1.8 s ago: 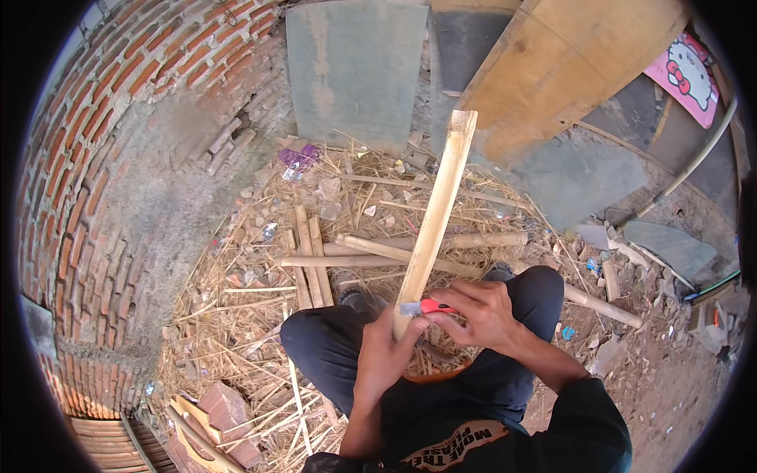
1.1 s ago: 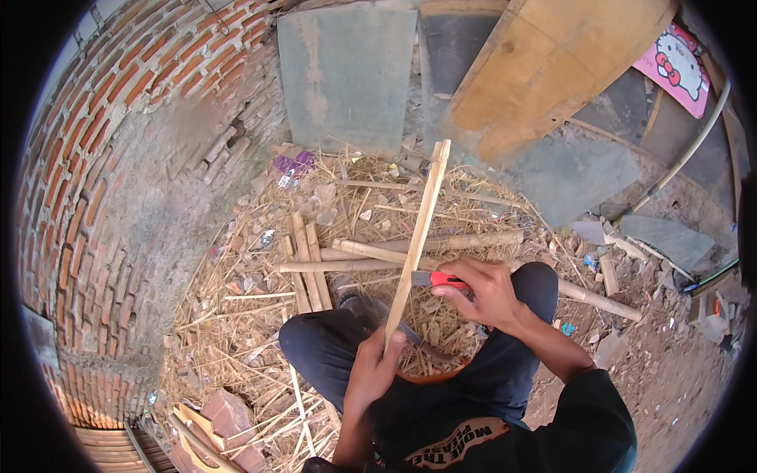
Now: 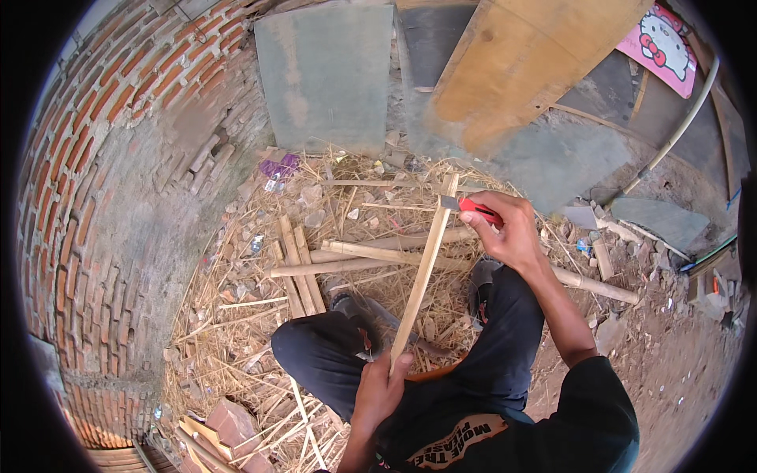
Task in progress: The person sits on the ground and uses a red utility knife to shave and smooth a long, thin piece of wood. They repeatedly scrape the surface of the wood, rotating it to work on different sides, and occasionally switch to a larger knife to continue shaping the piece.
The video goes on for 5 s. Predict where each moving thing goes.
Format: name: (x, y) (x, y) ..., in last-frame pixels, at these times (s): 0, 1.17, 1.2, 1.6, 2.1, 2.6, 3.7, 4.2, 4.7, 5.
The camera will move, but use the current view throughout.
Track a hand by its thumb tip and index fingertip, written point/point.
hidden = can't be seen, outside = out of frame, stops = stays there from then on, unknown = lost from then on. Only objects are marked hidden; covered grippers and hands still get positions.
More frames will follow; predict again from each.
long split bamboo strip: (422, 274) (411, 243) (411, 243) (418, 270) (265, 268) (144, 231) (357, 174) (363, 169) stops
red utility knife: (472, 207) (415, 305) (415, 305) (476, 203) (526, 216) (518, 222) (507, 239) (501, 193) (439, 178) (442, 192)
left hand: (408, 353)/(403, 355) (403, 321)/(388, 328) (403, 321)/(388, 328) (407, 346)/(390, 348) (278, 312)/(261, 322) (100, 188)/(128, 196) (399, 198)/(389, 195) (371, 186)/(396, 187) (387, 214)/(385, 178) (388, 216)/(381, 183)
right hand: (463, 215)/(467, 203) (414, 311)/(416, 296) (415, 309)/(417, 294) (466, 210)/(469, 199) (525, 224)/(527, 215) (520, 230)/(520, 223) (511, 247)/(511, 238) (502, 202)/(500, 196) (430, 187)/(424, 183) (429, 185)/(419, 189)

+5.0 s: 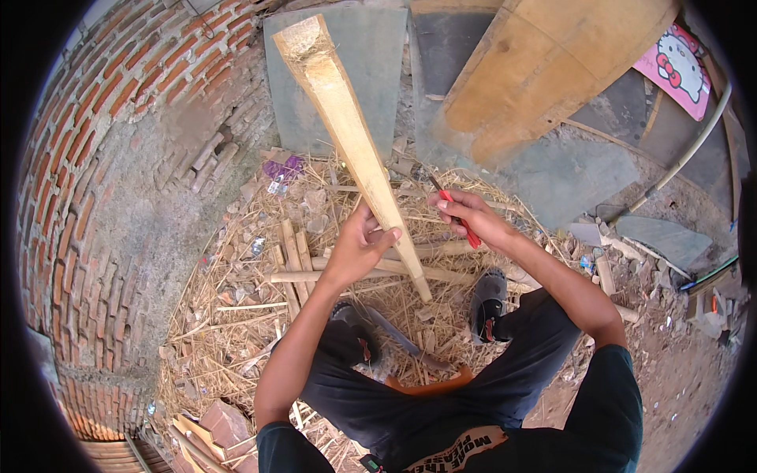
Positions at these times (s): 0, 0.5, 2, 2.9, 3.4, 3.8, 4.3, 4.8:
long split bamboo strip: (369, 177) (399, 173) (318, 191) (399, 215) (419, 263) (370, 229) (356, 233) (412, 210)
red utility knife: (453, 209) (459, 206) (515, 162) (530, 174) (508, 201) (484, 190) (456, 231) (426, 291)
left hand: (397, 233)/(390, 197) (418, 242)/(415, 211) (255, 206)/(279, 192) (390, 349)/(387, 308) (389, 324)/(376, 301) (351, 322)/(371, 330) (334, 322)/(369, 337) (378, 321)/(396, 332)
right hand: (440, 202)/(429, 204) (438, 211)/(428, 208) (494, 153)/(492, 171) (529, 137)/(498, 150) (496, 168)/(457, 190) (469, 198)/(467, 199) (449, 243)/(443, 219) (428, 307)/(427, 281)

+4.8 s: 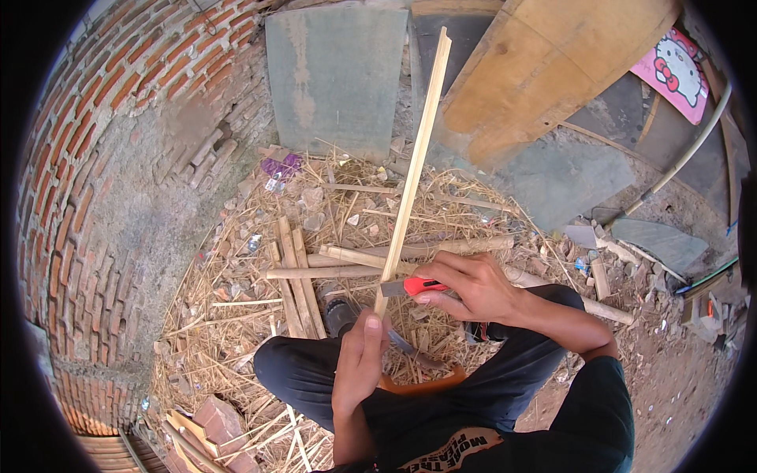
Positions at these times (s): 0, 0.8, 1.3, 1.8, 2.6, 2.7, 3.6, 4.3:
long split bamboo strip: (407, 207) (409, 200) (401, 195) (403, 199) (403, 204) (411, 213) (417, 284) (419, 225)
red utility knife: (419, 286) (407, 300) (406, 306) (406, 303) (407, 297) (432, 238) (510, 135) (413, 323)
left hand: (371, 315)/(389, 327) (394, 313)/(383, 316) (395, 312)/(379, 317) (392, 315)/(379, 320) (386, 315)/(379, 317) (390, 325)/(383, 329) (381, 386)/(374, 390) (389, 339)/(393, 343)
right hand: (421, 302)/(420, 276) (410, 314)/(411, 290) (411, 319)/(412, 295) (411, 316)/(411, 293) (413, 306)/(413, 284) (430, 251)/(433, 229) (504, 136)/(510, 137) (413, 336)/(413, 313)

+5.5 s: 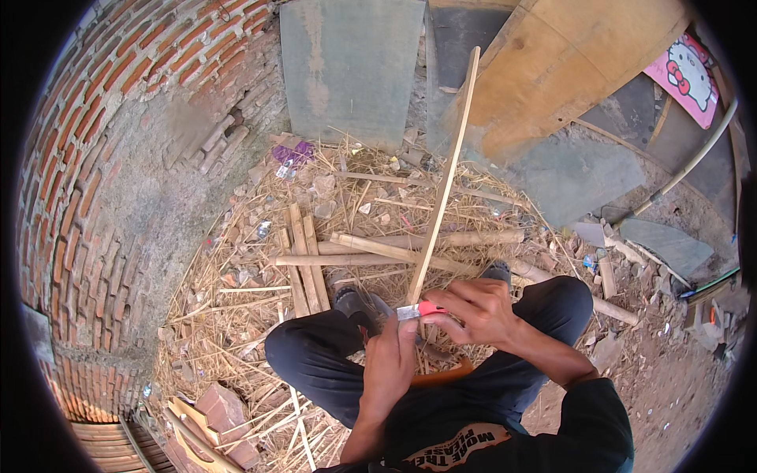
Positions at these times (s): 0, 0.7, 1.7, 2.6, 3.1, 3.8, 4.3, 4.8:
long split bamboo strip: (441, 201) (448, 226) (454, 289) (430, 218) (456, 197) (455, 201) (463, 245) (459, 255)
red utility knife: (429, 309) (454, 278) (575, 121) (569, 215) (439, 317) (436, 314) (503, 217) (537, 172)
left hand: (412, 320)/(411, 320) (411, 342)/(403, 342) (395, 390)/(389, 398) (380, 323)/(409, 341) (422, 330)/(412, 329) (420, 326)/(401, 326) (417, 356)/(400, 355) (401, 361)/(398, 375)
right hand: (427, 320)/(430, 297) (450, 282)/(458, 261) (568, 124)/(572, 131) (571, 218)/(564, 221) (434, 331)/(440, 306) (437, 326)/(440, 302) (496, 226)/(500, 211) (536, 180)/(535, 180)

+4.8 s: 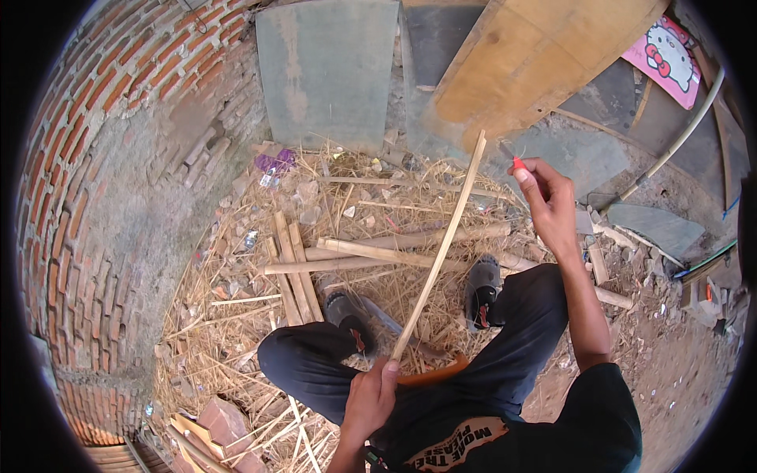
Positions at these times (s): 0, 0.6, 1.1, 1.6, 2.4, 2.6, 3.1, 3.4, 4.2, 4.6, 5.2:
long split bamboo strip: (444, 252) (442, 211) (454, 237) (444, 218) (453, 259) (449, 263) (405, 268) (424, 224) (448, 223) (454, 248) (414, 240)
red utility knife: (517, 164) (427, 313) (463, 267) (430, 310) (491, 204) (496, 168) (503, 168) (454, 272) (445, 283) (510, 183) (492, 244)
left hand: (393, 361)/(392, 375) (398, 333)/(406, 350) (403, 348)/(410, 369) (402, 336)/(405, 348) (402, 372)/(400, 378) (395, 381)/(393, 384) (368, 366)/(390, 382) (376, 330)/(405, 350) (399, 336)/(409, 355) (399, 362)/(408, 379) (373, 336)/(401, 352)
right hand: (516, 172)/(516, 172) (424, 325)/(427, 307) (453, 280)/(457, 263) (428, 320)/(430, 304) (486, 210)/(488, 199) (492, 172)/(497, 164) (503, 174)/(506, 178) (447, 286)/(451, 263) (441, 295)/(444, 274) (503, 188)/(507, 183) (492, 249)/(499, 239)

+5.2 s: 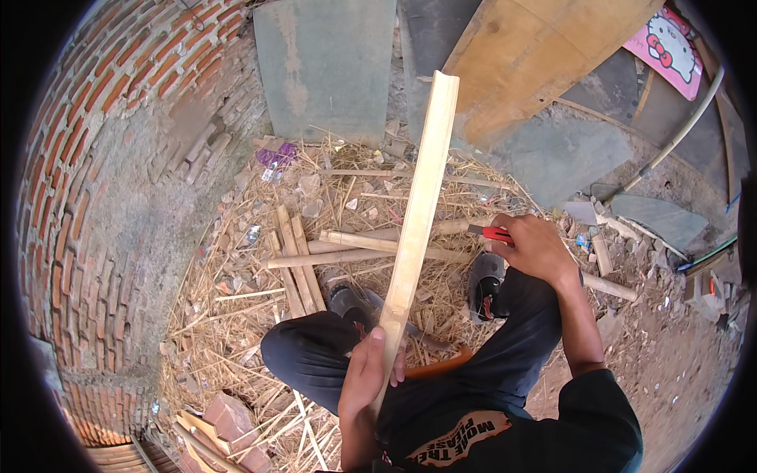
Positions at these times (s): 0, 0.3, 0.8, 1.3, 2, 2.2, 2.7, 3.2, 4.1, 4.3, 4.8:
long split bamboo strip: (416, 231) (428, 210) (432, 213) (438, 223) (427, 247) (476, 294) (416, 234) (438, 212) (437, 222) (437, 227) (437, 249)
red utility knife: (494, 234) (456, 271) (435, 299) (457, 264) (474, 198) (532, 115) (477, 234) (442, 300) (450, 274) (453, 273) (488, 206)
left hand: (375, 328)/(404, 344) (383, 322)/(407, 334) (407, 323)/(407, 343) (408, 337)/(409, 362) (399, 365)/(401, 388) (408, 394)/(404, 414) (390, 341)/(390, 337) (410, 328)/(403, 316) (412, 326)/(407, 320) (411, 332)/(405, 325) (408, 355)/(401, 350)
right hand: (495, 239)/(502, 229) (453, 283)/(459, 262) (434, 310)/(439, 291) (451, 276)/(456, 256) (475, 198)/(478, 184) (529, 118)/(532, 121) (473, 243)/(477, 227) (437, 314)/(442, 294) (444, 284)/(448, 265) (449, 282)/(453, 264) (485, 212)/(488, 197)

